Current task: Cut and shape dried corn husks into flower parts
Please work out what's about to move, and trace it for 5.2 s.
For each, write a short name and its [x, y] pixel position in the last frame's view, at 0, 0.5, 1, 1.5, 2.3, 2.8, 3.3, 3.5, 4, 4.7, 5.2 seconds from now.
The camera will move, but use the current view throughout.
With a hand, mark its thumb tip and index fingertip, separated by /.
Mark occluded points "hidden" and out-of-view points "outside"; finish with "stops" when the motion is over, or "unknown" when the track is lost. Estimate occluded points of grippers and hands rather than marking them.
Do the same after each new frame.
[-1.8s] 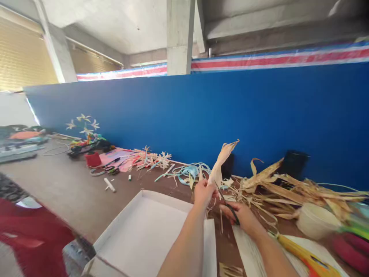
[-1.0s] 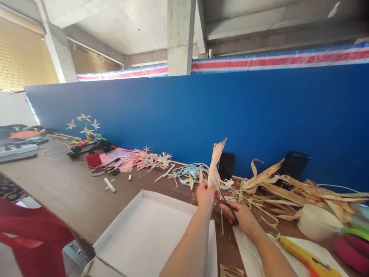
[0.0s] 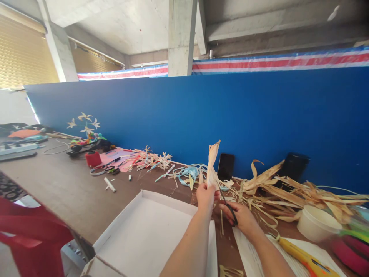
left hand: [216, 186]/[214, 186] [215, 186]/[214, 186] [217, 188]/[216, 189] [217, 185]/[216, 184] [220, 186]/[221, 188] [216, 183]/[217, 185] [218, 185]/[219, 185] [218, 185]/[219, 185] [220, 186]/[220, 187] stops
right hand: [221, 207]/[218, 205] [221, 206]/[217, 204] [222, 205]/[218, 202] [223, 206]/[218, 202] [225, 204]/[221, 198] [225, 205]/[221, 197] [225, 203]/[221, 199] [225, 203]/[220, 198] [226, 203]/[221, 197] [226, 202]/[222, 199] [225, 201]/[222, 201]

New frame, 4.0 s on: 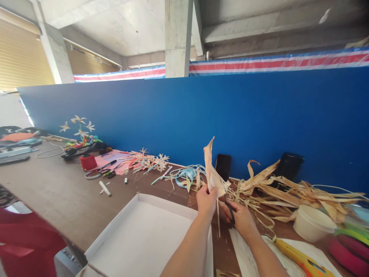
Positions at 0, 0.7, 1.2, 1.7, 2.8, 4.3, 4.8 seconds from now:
dried corn husk: [209, 168] [210, 168] [209, 169] [212, 170] [212, 172] [202, 161] [207, 162]
left hand: [216, 188]/[217, 188] [218, 189]/[219, 190] [218, 189]/[218, 189] [219, 191]/[220, 190] [216, 191]/[217, 191] [205, 183]/[206, 186] [209, 183]/[209, 185]
right hand: [222, 205]/[218, 199] [223, 204]/[219, 200] [222, 203]/[218, 203] [223, 203]/[221, 208] unknown

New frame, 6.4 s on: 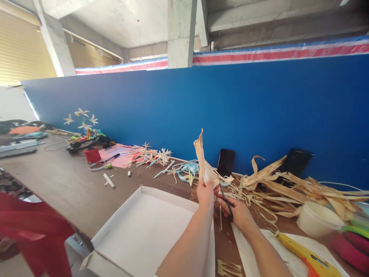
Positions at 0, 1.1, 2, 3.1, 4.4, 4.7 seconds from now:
dried corn husk: [202, 160] [199, 161] [207, 162] [214, 162] [218, 162] [222, 164]
left hand: [214, 179]/[212, 180] [213, 180]/[212, 179] [214, 182]/[212, 182] [216, 184]/[214, 184] [215, 185]/[215, 186] [217, 186]/[218, 188]
right hand: [219, 200]/[216, 195] [219, 199]/[215, 196] [220, 199]/[215, 195] [220, 200]/[217, 196] [220, 199]/[217, 197] [222, 198]/[222, 206]

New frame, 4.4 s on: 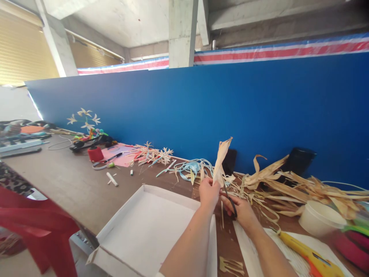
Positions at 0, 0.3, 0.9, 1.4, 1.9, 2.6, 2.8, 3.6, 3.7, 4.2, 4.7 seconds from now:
dried corn husk: [220, 162] [223, 163] [222, 162] [224, 161] [228, 161] [229, 162] [229, 162] [233, 164] [233, 164] [231, 165] [222, 160]
left hand: [217, 184]/[217, 185] [219, 185]/[219, 187] [220, 185]/[221, 186] [218, 183]/[218, 184] [215, 179]/[215, 180] [214, 178]/[213, 179] [213, 178]/[213, 180] [215, 179]/[215, 181] [215, 179]/[215, 181] [217, 182]/[217, 184] [215, 180]/[215, 183]
right hand: [222, 197]/[219, 196] [224, 197]/[224, 205] [226, 195]/[226, 205] [225, 195]/[222, 197] [225, 196]/[221, 194] [224, 197]/[221, 195] [225, 196]/[221, 194] [225, 196]/[222, 193] [225, 196]/[222, 193] [226, 195]/[223, 194] [224, 198]/[223, 207]

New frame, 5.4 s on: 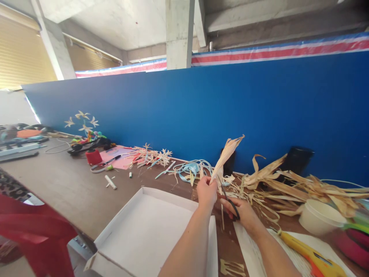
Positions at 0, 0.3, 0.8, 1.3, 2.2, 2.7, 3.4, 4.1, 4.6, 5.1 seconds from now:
dried corn husk: [223, 159] [220, 158] [218, 157] [214, 156] [212, 158] [216, 161] [215, 160] [216, 163] [216, 163] [215, 166]
left hand: [215, 180]/[215, 183] [215, 180]/[215, 183] [215, 180]/[215, 182] [215, 180]/[215, 182] [213, 181]/[214, 182] [215, 183]/[215, 185] [216, 183]/[216, 185] [218, 182]/[220, 185] [219, 182]/[220, 185] [223, 183]/[224, 185]

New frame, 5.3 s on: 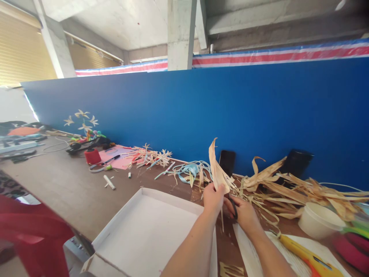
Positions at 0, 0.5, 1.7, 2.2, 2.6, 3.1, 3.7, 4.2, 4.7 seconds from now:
dried corn husk: [215, 168] [214, 168] [226, 170] [230, 169] [219, 166] [217, 166] [219, 166] [220, 167] [214, 165]
black-handled scissors: [229, 199] [229, 198] [249, 196] [247, 195] [237, 198] [230, 204] [231, 203] [232, 203] [227, 204]
left hand: [223, 185]/[224, 186] [220, 183]/[220, 185] [225, 188]/[225, 190] [225, 187]/[224, 189] [210, 179]/[211, 183] [208, 178]/[209, 182] [210, 179]/[211, 183] [211, 180]/[212, 183] [205, 177]/[206, 180]
right hand: [223, 199]/[222, 204] [222, 200]/[220, 198] [238, 193]/[239, 186] [237, 193]/[236, 188] [230, 197]/[226, 193] [225, 205]/[221, 204] [225, 205]/[222, 203] [226, 204]/[223, 202] [223, 207]/[219, 206]

